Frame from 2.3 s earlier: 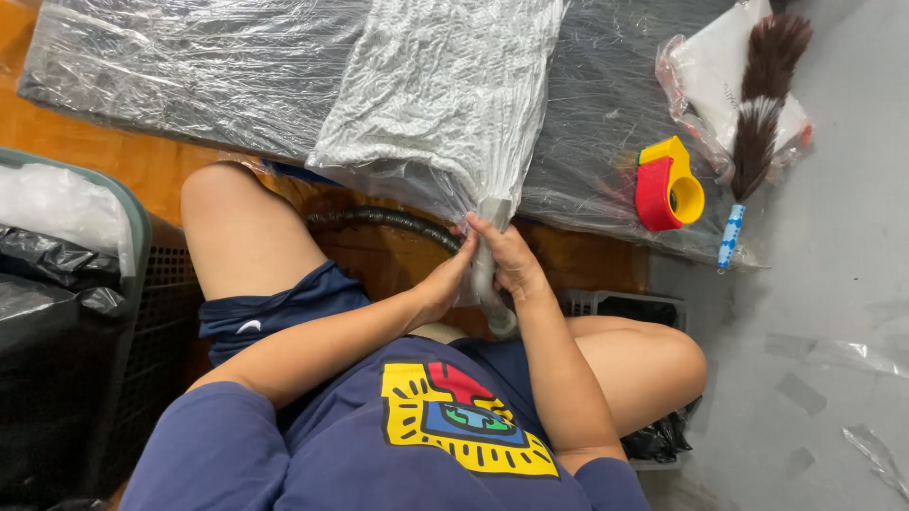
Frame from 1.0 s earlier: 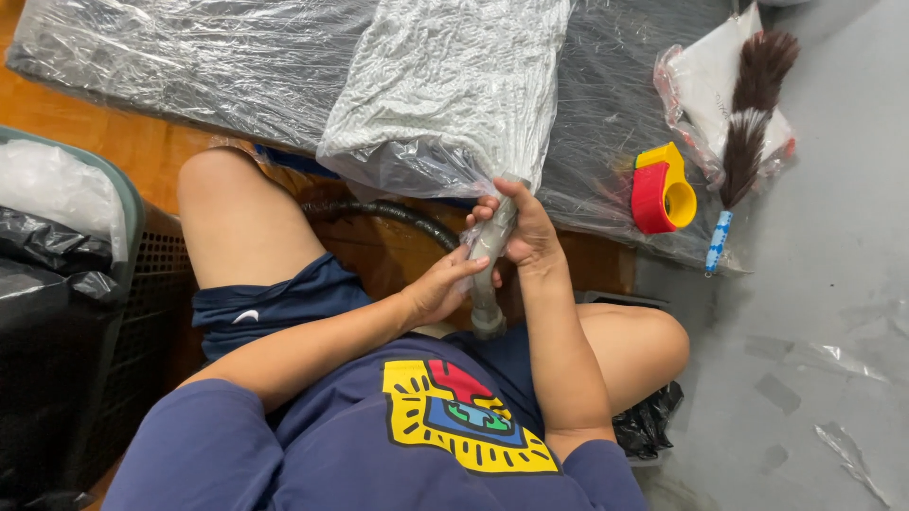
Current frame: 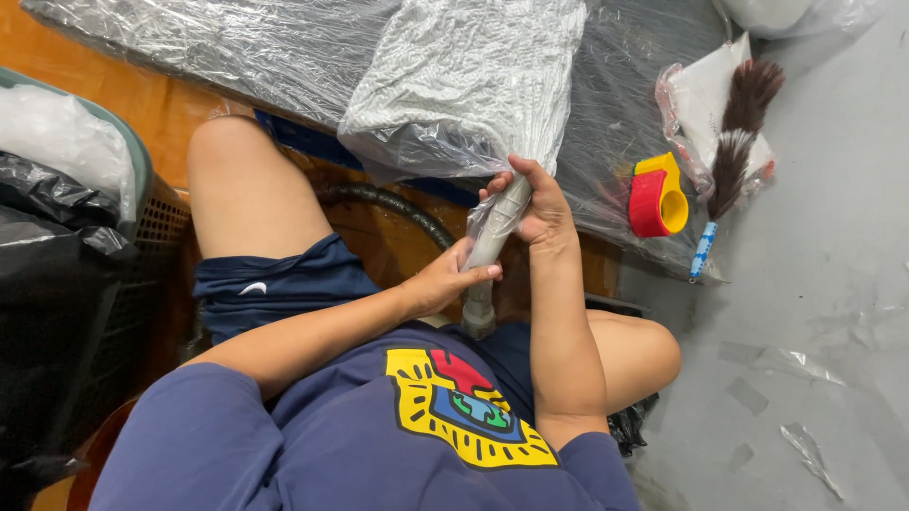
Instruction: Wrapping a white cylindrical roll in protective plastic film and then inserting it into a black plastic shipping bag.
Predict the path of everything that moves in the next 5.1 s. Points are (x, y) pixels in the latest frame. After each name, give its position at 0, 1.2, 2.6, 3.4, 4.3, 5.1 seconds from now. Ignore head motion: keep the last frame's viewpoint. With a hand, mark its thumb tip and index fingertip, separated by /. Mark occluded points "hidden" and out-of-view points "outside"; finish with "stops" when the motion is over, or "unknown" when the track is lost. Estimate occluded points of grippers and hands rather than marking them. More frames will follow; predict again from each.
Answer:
white quilted pillow in clear plastic bag: (469, 78) (502, 89) (507, 84) (484, 81) (512, 31) (527, 41)
black vacuum hose with grey nozzle: (486, 248) (502, 276) (491, 222) (500, 249) stops
left hand: (504, 269)/(491, 256) (506, 328)/(492, 294) (521, 211)/(502, 208) (139, 395)/(129, 415) outside (462, 90)/(415, 76)
right hand: (520, 153)/(515, 170) (565, 125)/(586, 138) (566, 177)/(593, 165) (552, 160)/(563, 164) (570, 163)/(582, 164) (570, 200)/(595, 180)

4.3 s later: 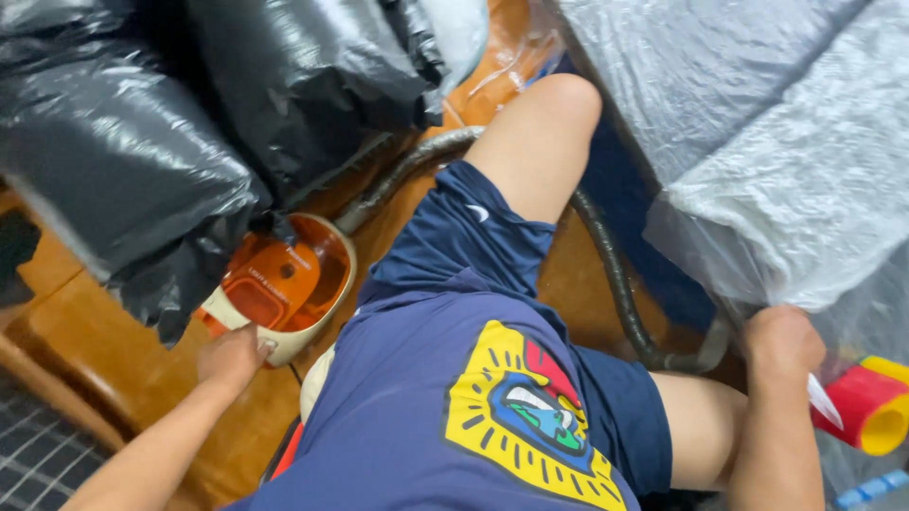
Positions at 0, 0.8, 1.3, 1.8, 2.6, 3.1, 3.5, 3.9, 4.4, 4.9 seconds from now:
white quilted pillow in clear plastic bag: (810, 177) (839, 200) (887, 207) (855, 208) (829, 208) (894, 236) (892, 183) (770, 173) (775, 171) (818, 177)
left hand: (263, 348)/(249, 340) (748, 198)/(708, 159) outside (769, 324)/(813, 278) (784, 183)/(716, 142) (897, 182)/(853, 162) outside (790, 282)/(814, 234) (645, 155)/(623, 191) (730, 136)/(709, 150)
right hand: (770, 322)/(778, 331) (749, 354)/(790, 356) (753, 347)/(806, 346) (694, 288)/(697, 300) (683, 276)/(665, 305) (757, 312)/(729, 343) (894, 342)/(854, 344) (743, 305)/(707, 312) (741, 296)/(708, 294) (772, 322)/(734, 316)

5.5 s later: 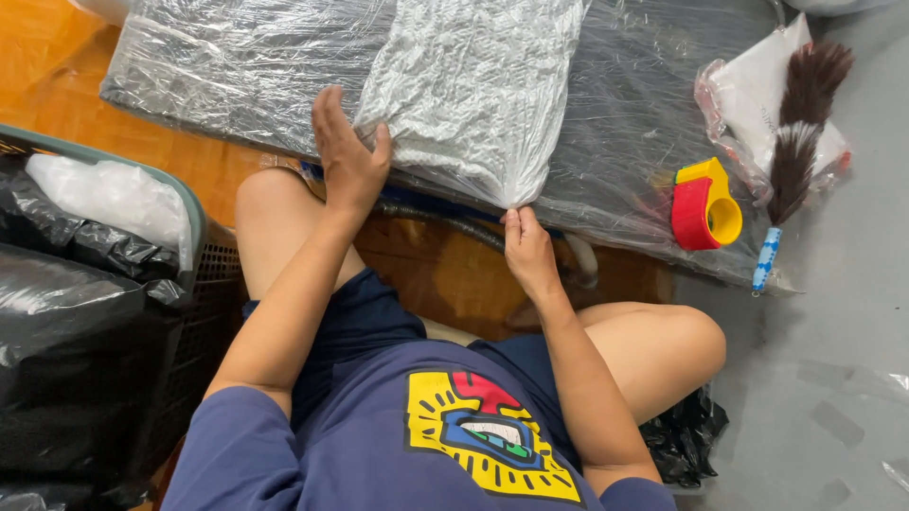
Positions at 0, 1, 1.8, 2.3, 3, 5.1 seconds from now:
white quilted pillow in clear plastic bag: (476, 88) (482, 89) (478, 108) (493, 99) (513, 115) (532, 125)
left hand: (381, 125)/(338, 86) (499, 221)/(496, 215) (540, 221)/(529, 223) (526, 227)/(522, 226) (514, 224)/(515, 229) (514, 222)/(518, 228)
right hand: (511, 216)/(507, 222) (524, 209)/(525, 222) (514, 247)/(518, 242) (508, 286)/(520, 251) (669, 341)/(669, 324) unknown

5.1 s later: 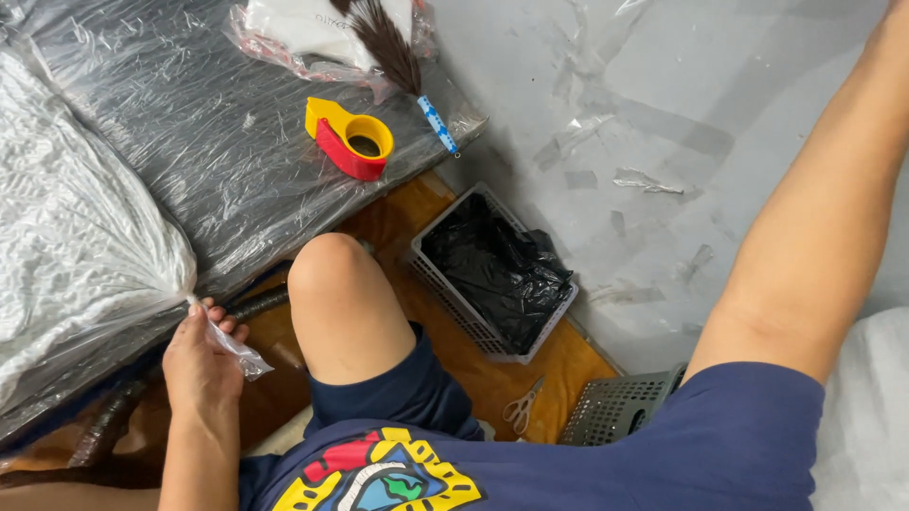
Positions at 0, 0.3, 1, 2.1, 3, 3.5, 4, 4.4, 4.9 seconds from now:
white quilted pillow in clear plastic bag: (71, 234) (62, 234) (48, 295) (69, 286) (70, 296) (64, 278) (64, 261) (55, 265) (54, 265)
strip of clear tape: hidden outside (250, 286) (252, 271) (282, 268) (185, 331) (195, 323) (155, 337) (81, 363)
left hand: (192, 304)/(205, 303) (210, 296)/(221, 292) (196, 305)/(207, 303) (191, 303)/(218, 301) (194, 313)/(218, 320) (193, 316)/(223, 312) (205, 309)/(229, 300) (209, 302)/(226, 297) (215, 304)/(228, 301)

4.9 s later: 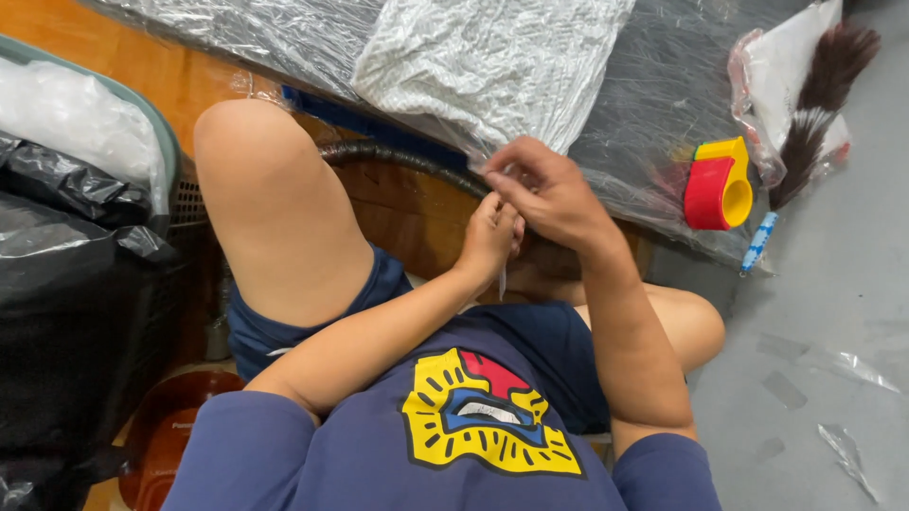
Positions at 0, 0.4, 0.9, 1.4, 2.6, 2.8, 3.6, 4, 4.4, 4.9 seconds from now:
white quilted pillow in clear plastic bag: (494, 64) (483, 91) (483, 98) (478, 101) (479, 104) (480, 103) (474, 107) (477, 106) (477, 102) (492, 84)
strip of clear tape: (480, 159) (576, 219) (571, 227) (566, 232) (570, 231) (570, 230) (567, 228) (571, 232) (572, 232) (564, 238)
left hand: (513, 201)/(518, 209) (528, 213)/(531, 206) (535, 204)/(533, 209) (536, 211)/(531, 210) (532, 218)/(533, 214) stops
right hand: (494, 186)/(489, 173) (620, 232)/(615, 227) (596, 239)/(595, 234) (627, 235)/(591, 240) (604, 254)/(603, 246) (605, 252)/(603, 246) (607, 249)/(608, 246) (612, 249)/(650, 229) (607, 247)/(608, 238) (586, 254)/(587, 257)

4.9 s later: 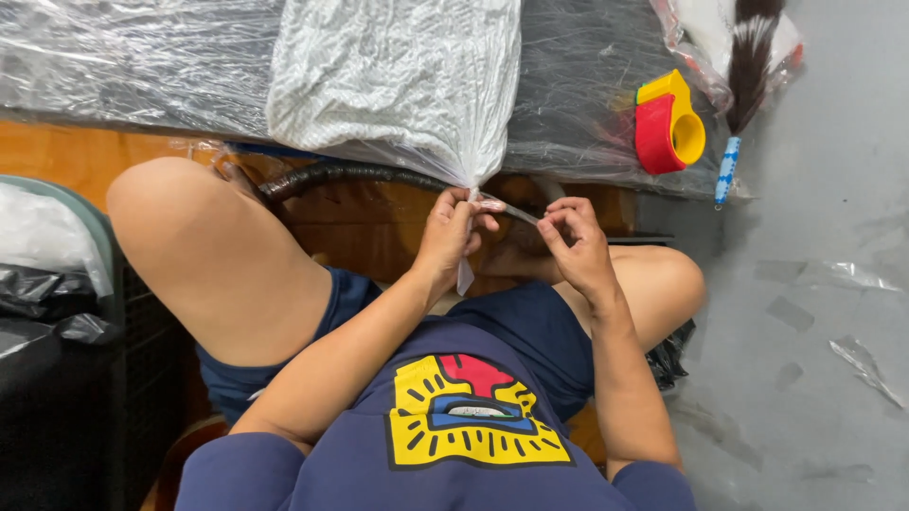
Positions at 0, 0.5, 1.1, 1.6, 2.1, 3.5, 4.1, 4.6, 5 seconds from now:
white quilted pillow in clear plastic bag: (398, 74) (407, 53) (408, 80) (408, 80) (404, 76) (409, 77) (420, 65) (427, 36) (448, 18)
strip of clear tape: (514, 212) (516, 217) (497, 198) (443, 197) (426, 186) (459, 197) (463, 187) hidden hidden
left hand: (475, 202)/(473, 197) (478, 204)/(478, 200) (475, 195)/(483, 201) (469, 194)/(472, 200) (473, 193)/(474, 193) (482, 192)/(492, 202) (488, 203)/(488, 194) (479, 203)/(477, 199) (492, 177)/(485, 177)
right hand: (541, 223)/(544, 225) (547, 230)/(532, 235) (512, 195)/(502, 206) (466, 199)/(461, 211) (491, 192)/(500, 195) (488, 207)/(484, 213) (521, 188)/(519, 174) (493, 202)/(488, 170) (504, 168)/(508, 145)

